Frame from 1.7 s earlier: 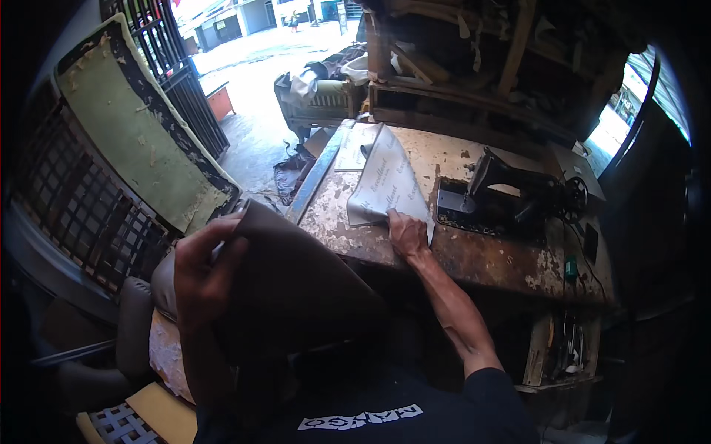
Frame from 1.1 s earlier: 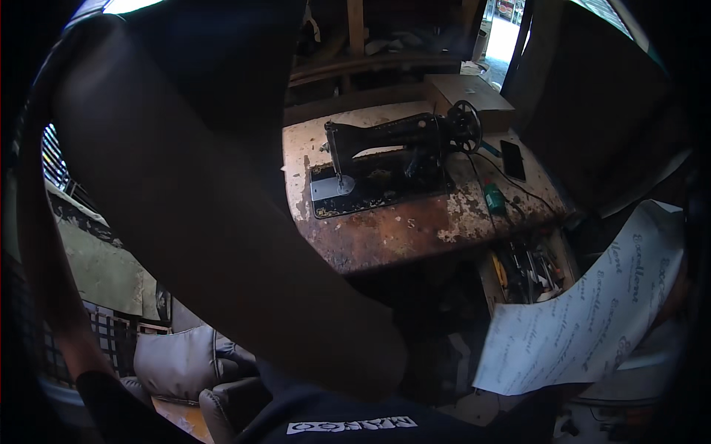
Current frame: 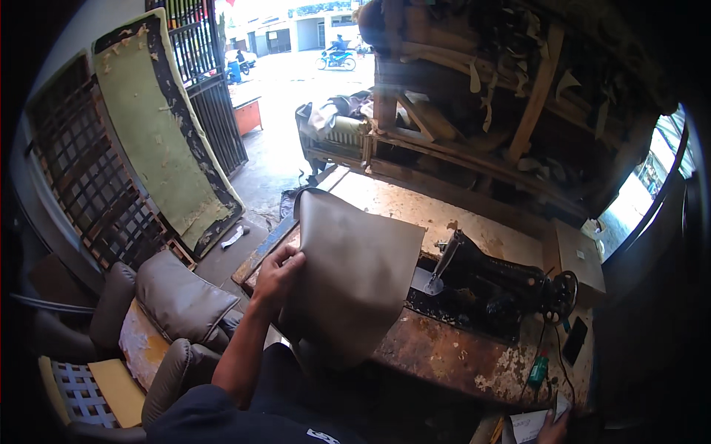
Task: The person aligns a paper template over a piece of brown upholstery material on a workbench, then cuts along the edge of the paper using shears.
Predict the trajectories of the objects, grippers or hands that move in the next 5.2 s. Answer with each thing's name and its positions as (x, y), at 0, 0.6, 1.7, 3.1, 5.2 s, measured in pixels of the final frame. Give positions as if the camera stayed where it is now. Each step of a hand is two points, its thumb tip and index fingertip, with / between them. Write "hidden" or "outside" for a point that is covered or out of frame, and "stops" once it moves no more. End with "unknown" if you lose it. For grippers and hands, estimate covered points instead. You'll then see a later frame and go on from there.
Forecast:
large brown vinyl sheet: (350, 272) (349, 271) (282, 211) (303, 275) (340, 244)
brown vinyl strip with white printed backing: (531, 425) (531, 425) hidden (517, 434) outside
left hand: (297, 252)/(303, 259) (320, 194)/(323, 191) (256, 83)/(269, 86) (319, 258)/(320, 239) (376, 250)/(388, 229)
right hand: (549, 412)/(569, 406) (545, 423)/(553, 420) (525, 408)/(533, 408) (353, 323)/(359, 312) unknown

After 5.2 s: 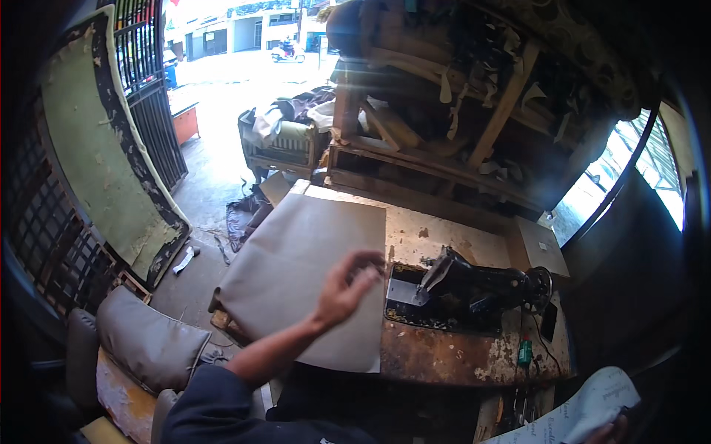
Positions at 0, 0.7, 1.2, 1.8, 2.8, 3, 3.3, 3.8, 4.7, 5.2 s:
brown vinyl strip with white printed backing: (578, 413) outside (245, 407) (325, 382) (298, 383) (286, 272) (305, 270) (307, 291) (297, 310) (294, 307)
second brown vinyl strip with white printed backing: hidden hidden hidden (154, 350) (134, 365) stops
left hand: (370, 279)/(376, 255) (289, 424)/(251, 366) (303, 413)/(292, 365) (55, 343)/(62, 333) (282, 316)/(278, 311) (326, 139)/(316, 134) (345, 168)/(342, 150) (296, 257)/(291, 239) (281, 282)/(274, 263) (337, 286)/(322, 265)
right hand: (589, 430)/(600, 415) (284, 441)/(311, 393) (308, 401)/(304, 367) (431, 377)/(458, 322) outside/(333, 385) (316, 404)/(313, 382) (332, 357)/(335, 339) (342, 381)/(351, 365) (312, 396)/(314, 396) (315, 401)/(312, 385)

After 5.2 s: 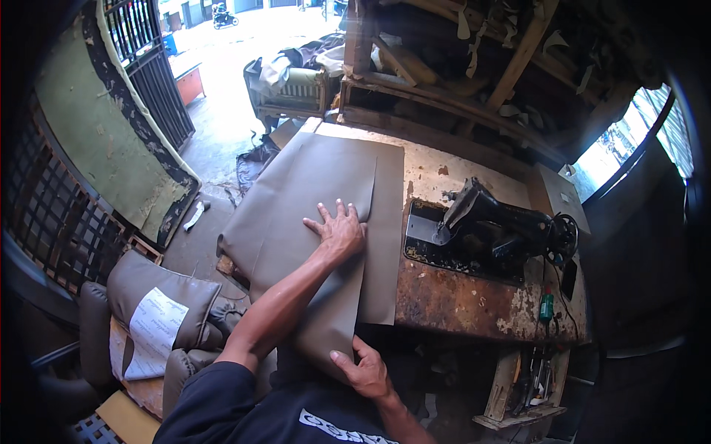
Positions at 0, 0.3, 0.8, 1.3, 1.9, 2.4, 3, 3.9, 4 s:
brown vinyl strip with white printed backing: (317, 244) (349, 228) (356, 241) (348, 247) (350, 251) (342, 253) (354, 230) (353, 236) (351, 236)
left hand: (363, 227)/(347, 205) (357, 130)/(363, 133) (299, 164)/(310, 164) (317, 186)/(311, 170) (319, 189)/(312, 168) (338, 165)/(339, 155) (371, 135)/(372, 132) (376, 143)/(375, 143) (375, 143)/(374, 143)
right hand: (335, 350)/(333, 334) (376, 307)/(375, 288) (327, 322)/(330, 303) (380, 298)/(391, 280) (392, 291)/(414, 280) (382, 290)/(396, 276) (371, 314)/(387, 292) (367, 326)/(381, 306) (365, 327)/(380, 306)

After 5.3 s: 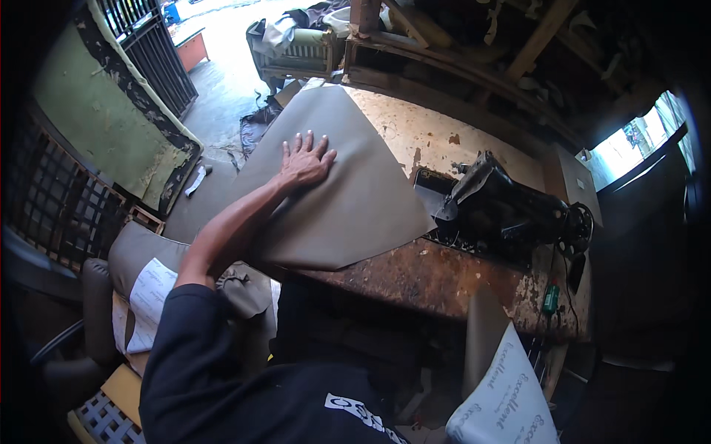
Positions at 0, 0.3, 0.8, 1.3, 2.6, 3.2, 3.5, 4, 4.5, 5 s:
large brown vinyl sheet: (333, 194) (315, 178) (316, 163) (249, 206) (58, 323) (136, 334) (139, 330) (138, 341) (138, 342) (131, 340)
brown vinyl strip with white printed backing: (500, 388) (510, 388) (465, 418) (476, 284) (67, 327) (168, 298) (217, 283) (226, 287) (231, 284) (240, 288)
left hand: (320, 151)/(313, 135) (343, 170)/(344, 147) (346, 182)/(349, 159) (271, 242)/(271, 231) unknown
right hand: (475, 352)/(482, 344) (489, 352)/(496, 345) (505, 351)/(512, 345) (585, 303)/(601, 278) (32, 309)/(31, 308) (221, 326)/(222, 323) (277, 302)/(280, 297) (277, 325)/(281, 321) (283, 323)/(283, 310) (292, 331)/(305, 317)

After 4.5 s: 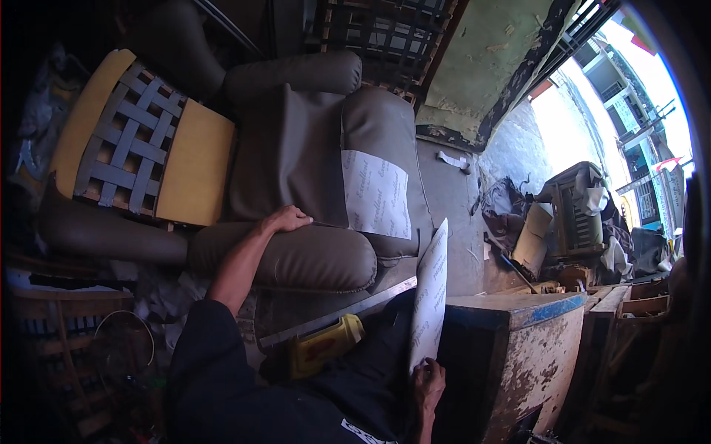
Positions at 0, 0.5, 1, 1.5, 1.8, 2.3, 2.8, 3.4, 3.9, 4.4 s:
large brown vinyl sheet: (287, 158) (288, 149) (288, 149) (288, 149) (288, 153) (286, 153) (285, 151) (294, 152) (302, 164) (530, 353)
brown vinyl strip with white printed backing: (430, 297) (429, 308) (425, 326) (421, 325) (421, 321) (422, 323) (420, 321) (420, 320) (419, 344) (409, 374)
second brown vinyl strip with white printed backing: (375, 194) (375, 194) (381, 197) (387, 189) (390, 194) stops
left hand: (312, 220)/(308, 220) (364, 216)/(364, 199) (367, 228)/(381, 210) (361, 206)/(362, 177) (341, 218)/(325, 205) (324, 210)/(318, 209) (324, 211)/(317, 210) (338, 214)/(327, 215) (343, 187)/(338, 184) (603, 332)/(598, 329)
right hand: (420, 368)/(429, 361) (419, 380)/(425, 378) (419, 385)/(420, 381) (419, 388)/(417, 384) (419, 385)/(418, 382) (421, 386)/(418, 381) (420, 385)/(417, 381) (418, 384)/(415, 381) (409, 416)/(406, 410) (403, 430)/(402, 424)

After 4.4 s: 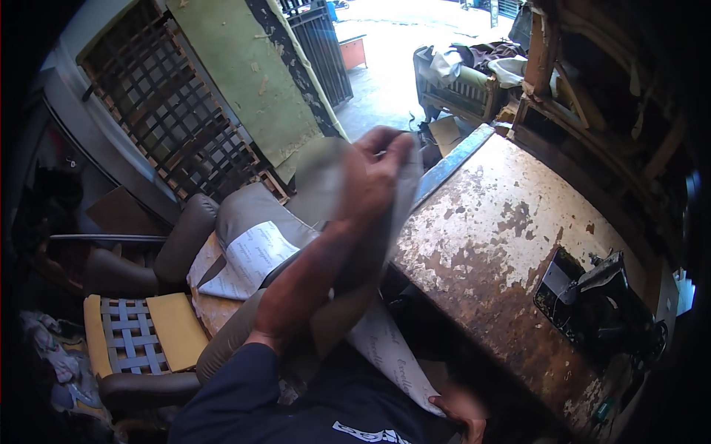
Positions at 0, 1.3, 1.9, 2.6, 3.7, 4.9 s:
large brown vinyl sheet: (361, 250) (436, 252) (436, 252) (436, 252) (461, 228) (435, 224)
brown vinyl strip with white printed backing: (389, 350) (359, 363) (414, 282) (445, 270) (481, 305) (487, 302)
left hand: (409, 142)/(414, 147) (427, 324)/(421, 344) (501, 214)/(502, 209) (496, 249)/(496, 246) (532, 241)/(531, 238) (532, 235)/(528, 229)
right hand: (431, 400)/(436, 395) outside (351, 374)/(346, 354) (418, 321)/(426, 310) (483, 372)/(483, 367) (501, 373)/(499, 371)

